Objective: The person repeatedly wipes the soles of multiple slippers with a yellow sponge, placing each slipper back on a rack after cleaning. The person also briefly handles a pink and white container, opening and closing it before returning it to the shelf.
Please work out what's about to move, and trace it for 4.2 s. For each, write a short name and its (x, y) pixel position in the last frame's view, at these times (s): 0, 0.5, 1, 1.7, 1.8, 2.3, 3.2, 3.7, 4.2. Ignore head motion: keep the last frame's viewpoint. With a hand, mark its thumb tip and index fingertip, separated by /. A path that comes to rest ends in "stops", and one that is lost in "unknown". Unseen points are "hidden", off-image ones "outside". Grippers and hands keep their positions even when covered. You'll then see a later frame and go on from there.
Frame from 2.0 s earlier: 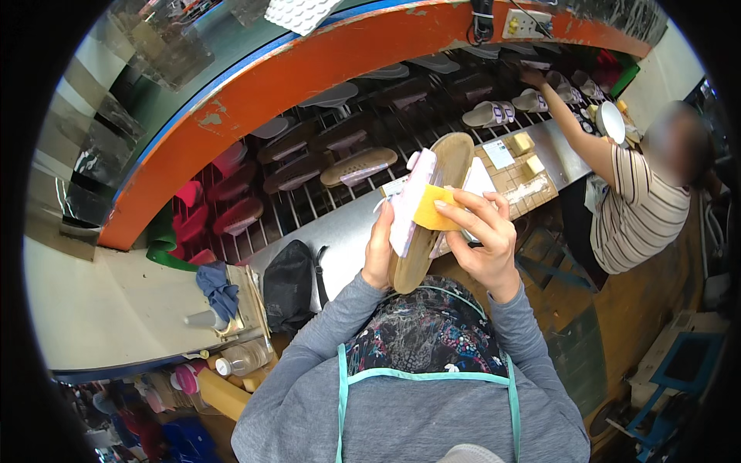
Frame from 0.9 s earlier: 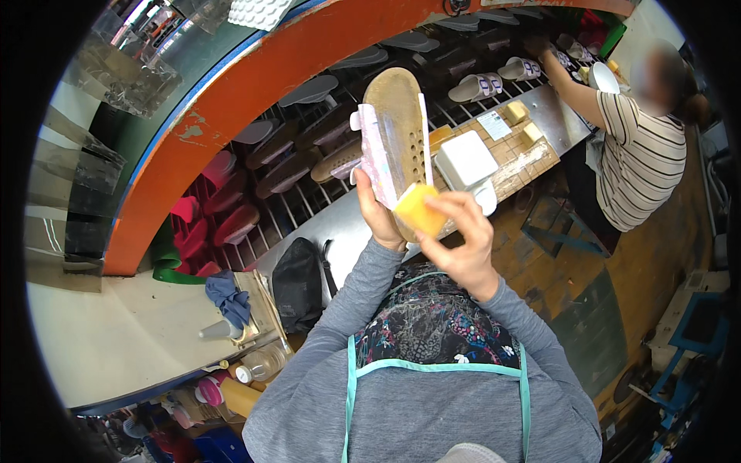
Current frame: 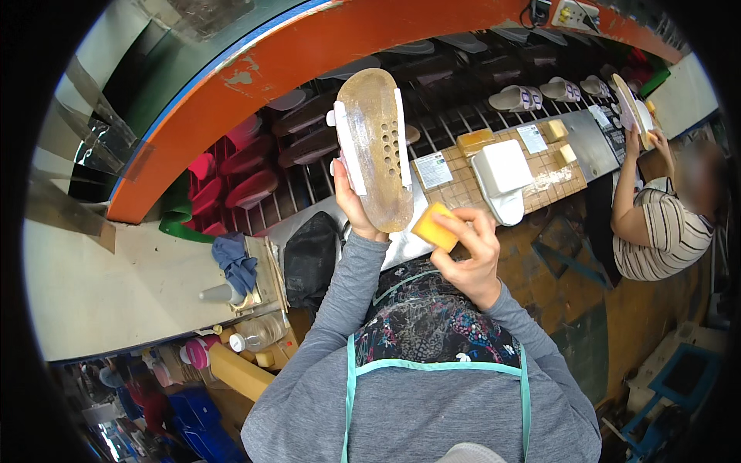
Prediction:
yellow sponge: (438, 227) (485, 236) (514, 220) (433, 254) (444, 211) (465, 169) (477, 218) (473, 215) (462, 206)
tan slipper with pink straps: (373, 150) (438, 161) (357, 152) (432, 188) (434, 191) (445, 204) (480, 151) (449, 118) (403, 147)
left hand: (331, 162)/(360, 137) (403, 147)/(434, 144) (276, 161)/(314, 120) (401, 133)/(422, 144) (411, 138)/(430, 153) (431, 146)/(449, 164) (473, 89)/(486, 105) (413, 74)/(433, 78) (367, 95)/(389, 99)
right hand: (436, 244)/(436, 209) (491, 255)/(488, 232) (514, 227)/(518, 216) (453, 260)/(438, 241) (463, 232)/(452, 209) (478, 193)/(473, 167) (491, 238)/(485, 217) (479, 237)/(485, 207) (467, 221)/(459, 199)

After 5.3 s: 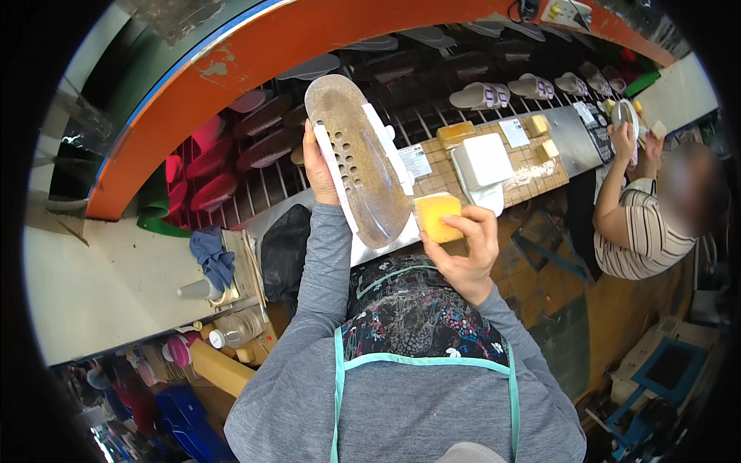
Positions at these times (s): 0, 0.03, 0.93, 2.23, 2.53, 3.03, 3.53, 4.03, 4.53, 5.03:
yellow sponge: (439, 218) (432, 216) (461, 199) (516, 227) (508, 226) (490, 216) (468, 166) (414, 165) (411, 167) (432, 193)
tan slipper with pink straps: (358, 161) (362, 160) (420, 131) (398, 96) (388, 96) stops
tan slipper with pink straps: (479, 96) (479, 96) (479, 96) (479, 96) (478, 88) (420, 155) (435, 158) (382, 186) (376, 194) (454, 170)
left hand: (304, 126)/(350, 104) (307, 124)/(353, 103) (385, 79)/(401, 82) (435, 97)/(427, 94) (474, 107)/(466, 102) (397, 199)/(393, 199) (375, 160)/(409, 159) (346, 190)/(389, 174) (350, 189)/(390, 174) (379, 146)/(423, 143)
right hand: (423, 234)/(441, 215) (422, 236)/(439, 216) (456, 220)/(464, 189) (513, 236)/(524, 221) (501, 236)/(517, 221) (486, 228)/(492, 209) (472, 190)/(483, 162) (427, 193)/(428, 159) (428, 190)/(417, 159) (449, 214)/(437, 187)

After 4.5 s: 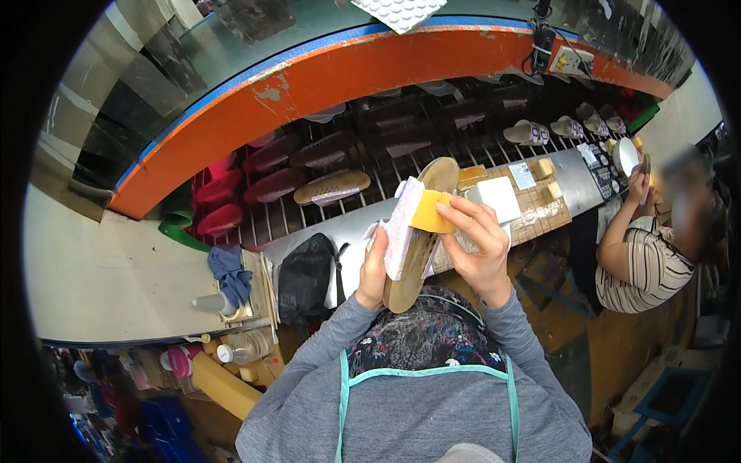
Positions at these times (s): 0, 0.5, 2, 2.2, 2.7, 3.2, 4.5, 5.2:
yellow sponge: (433, 212) (450, 235) (443, 237) (418, 247) (420, 259) (453, 272) (443, 264) (455, 205)
tan slipper with pink straps: (417, 235) (455, 210) (375, 182) (364, 185) (382, 185) (445, 197) (445, 215) (433, 232)
left hand: (374, 227)/(410, 216) (404, 190)/(442, 189) (330, 191)/(361, 169) (321, 194)/(354, 171) (336, 183)/(369, 163) (395, 175)/(427, 164) (419, 163)/(438, 173) (428, 175)/(442, 194)
right hand: (447, 232)/(439, 205) (464, 255)/(456, 231) (439, 251)/(453, 227) (420, 264)/(430, 240) (424, 280)/(424, 253) (461, 290)/(458, 267) (454, 279)/(447, 257) (468, 226)/(459, 198)

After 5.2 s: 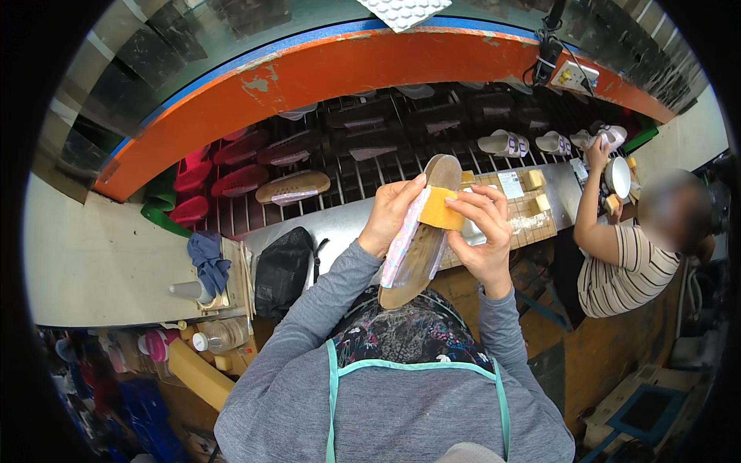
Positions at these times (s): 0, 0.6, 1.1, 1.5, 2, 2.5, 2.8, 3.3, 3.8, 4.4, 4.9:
yellow sponge: (441, 208) (437, 251) (435, 248) (420, 256) (406, 251) (428, 210) (417, 251) (454, 244) (460, 214) (458, 267) (480, 252)
tan slipper with pink straps: (417, 234) (455, 214) (441, 215) (394, 184) (374, 174) (401, 198) (372, 178) (383, 181) (416, 175) (444, 188) (482, 219)
left hand: (417, 176)/(429, 196) (444, 142)/(454, 162) (433, 132)/(444, 153) (361, 118)/(384, 131) (337, 121)/(361, 131) (365, 153)/(390, 155) (314, 142)/(344, 133) (330, 148)/(361, 138) (365, 129)/(391, 136) (396, 132)/(412, 138) (471, 158)/(475, 181)
right hand: (453, 230)/(447, 201) (448, 269)/(441, 246) (448, 267)/(444, 242) (432, 275)/(427, 248) (425, 265)/(411, 241) (427, 227)/(434, 199) (425, 268)/(425, 242) (444, 254)/(462, 237) (455, 233)/(469, 207) (456, 286)/(467, 261) (478, 270)/(488, 249)

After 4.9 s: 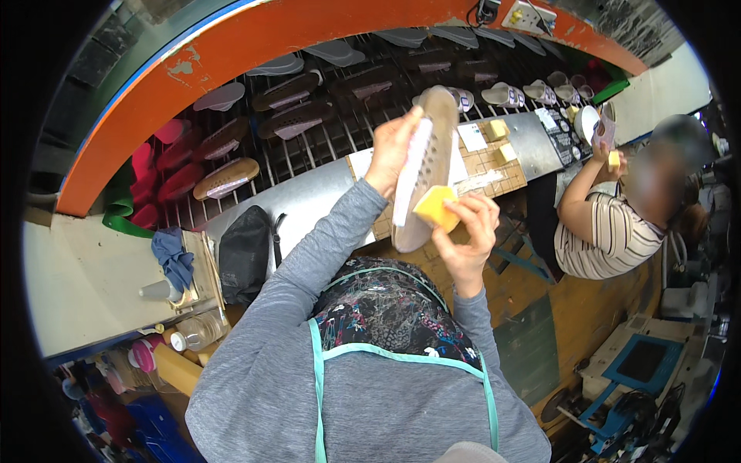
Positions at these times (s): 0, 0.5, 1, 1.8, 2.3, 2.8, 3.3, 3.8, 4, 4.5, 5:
yellow sponge: (437, 207) (415, 186) (449, 207) (479, 244) (470, 228) (448, 220) (403, 160) (369, 169) (376, 166) (387, 189) (400, 209)
tan slipper with pink straps: (424, 168) (392, 162) (369, 133) (364, 116) stops
tan slipper with pink straps: (459, 100) (459, 100) (459, 100) (443, 96) (433, 73) (353, 199) (383, 168) (324, 197) (328, 201) (383, 178) (478, 136)
left hand: (417, 109)/(425, 133) (395, 121)/(404, 136) (334, 133)/(344, 127) (447, 113)/(433, 107) (392, 135)/(389, 138) (352, 242)/(352, 218) (337, 170)/(385, 164) (311, 197)/(348, 181) (314, 197)/(354, 183) (339, 174)/(376, 168) (360, 126)/(405, 122)
right hand: (438, 227)/(445, 203) (411, 202)/(421, 181) (447, 218)/(457, 198) (476, 250)/(489, 240) (464, 237)/(475, 223) (445, 227)/(451, 211) (414, 188)/(415, 156) (380, 198)/(377, 163) (387, 194)/(384, 161) (408, 211)/(393, 181) (410, 231)/(405, 201)

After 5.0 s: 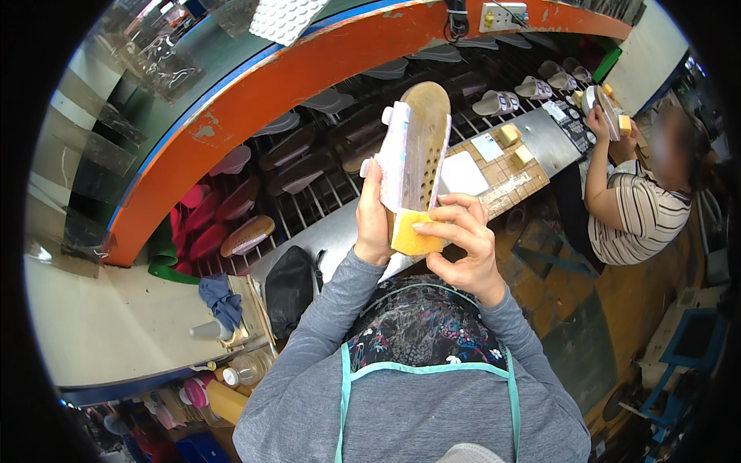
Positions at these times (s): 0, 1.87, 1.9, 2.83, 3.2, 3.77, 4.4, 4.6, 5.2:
yellow sponge: (416, 233) (395, 254) (403, 256) (478, 234) (429, 220) (378, 196) (389, 213) (398, 224) (419, 229)
tan slipper with pink straps: (416, 162) (302, 205) (309, 203) (333, 226) (362, 193) (263, 230) (283, 211) (340, 185) (402, 139)
left hand: (366, 162)/(408, 150) (318, 192)/(349, 166) (319, 190)/(350, 164) (278, 203)/(314, 179) (356, 156)/(383, 158) (344, 174)/(365, 185) (356, 153)/(374, 172) (368, 133)/(386, 151) (343, 101)/(367, 105)
right hand: (430, 252)/(417, 225) (410, 266)/(396, 242) (416, 271)/(402, 249) (476, 240)/(480, 225) (439, 240)/(440, 205) (400, 216)/(382, 191) (408, 229)/(389, 206) (416, 238)/(398, 217) (433, 249)/(419, 223)

